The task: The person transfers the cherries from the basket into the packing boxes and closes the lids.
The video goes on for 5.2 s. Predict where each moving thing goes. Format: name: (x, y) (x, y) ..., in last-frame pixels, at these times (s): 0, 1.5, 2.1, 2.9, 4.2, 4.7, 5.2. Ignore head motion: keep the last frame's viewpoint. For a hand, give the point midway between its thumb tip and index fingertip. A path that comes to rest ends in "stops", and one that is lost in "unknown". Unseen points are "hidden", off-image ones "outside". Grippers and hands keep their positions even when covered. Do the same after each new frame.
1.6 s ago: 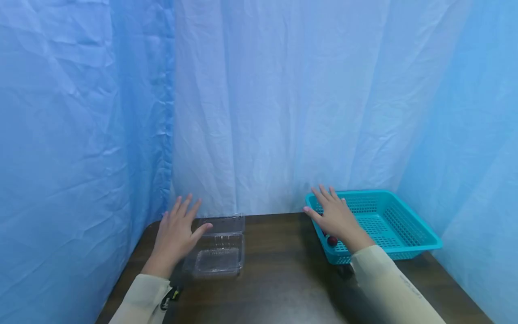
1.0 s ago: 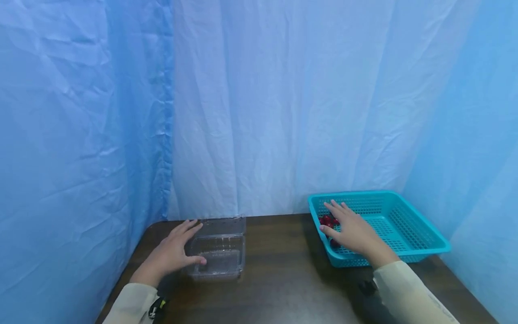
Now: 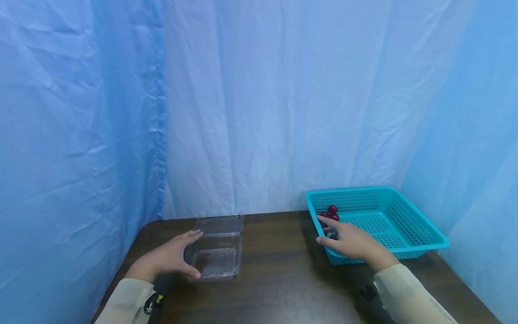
clear plastic clamshell box: (218, 248) (252, 243) (259, 242) stops
left hand: (201, 251) (240, 248) (248, 246) stops
right hand: (313, 228) (310, 228) (310, 228) (325, 223) (337, 221) (341, 228) (341, 228)

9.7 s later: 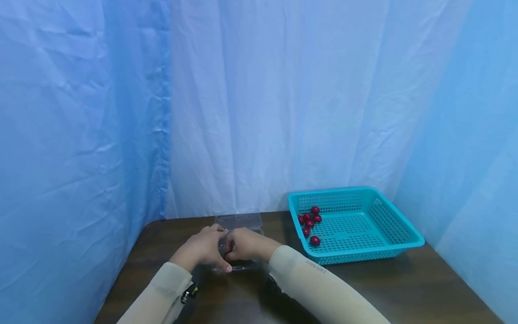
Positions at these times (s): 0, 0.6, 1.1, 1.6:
right hand: (225, 256) (227, 252) (255, 222) (297, 207)

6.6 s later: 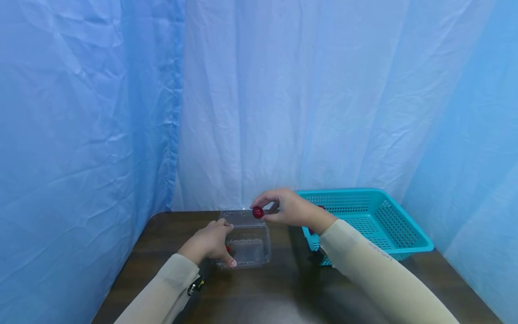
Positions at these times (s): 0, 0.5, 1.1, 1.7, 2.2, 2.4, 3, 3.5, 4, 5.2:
red cherry: (257, 212) (245, 232) (241, 246) (237, 247) (241, 252) stops
right hand: (254, 215) (244, 235) (238, 248) (236, 246) (255, 221) (269, 210) (308, 197) (319, 203) (316, 208) (326, 202)

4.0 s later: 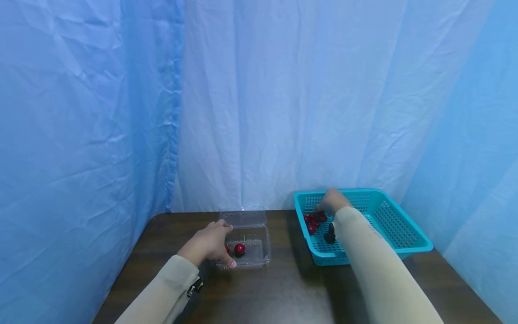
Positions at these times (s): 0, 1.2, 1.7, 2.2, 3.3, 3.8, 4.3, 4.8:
red cherry: (321, 211) hidden (319, 200) (289, 197) (245, 244) (236, 247) stops
right hand: (315, 209) (325, 203) (316, 199) (286, 200) (244, 247) (235, 251) (235, 248) (256, 213)

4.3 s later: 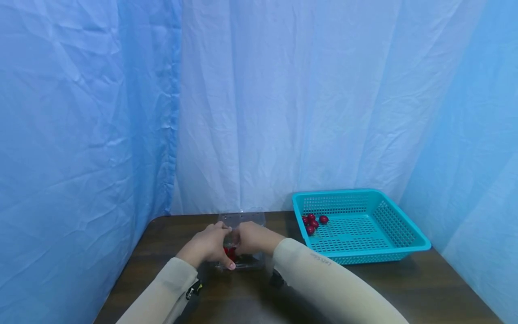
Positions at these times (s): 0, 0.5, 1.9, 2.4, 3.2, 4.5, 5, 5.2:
red cherry: (324, 220) (324, 220) (324, 220) (324, 220) (323, 221) (306, 204) (279, 206) (267, 213)
right hand: (234, 249) (255, 214) (320, 208) (317, 217) (323, 218) (303, 204) (275, 208) (264, 216)

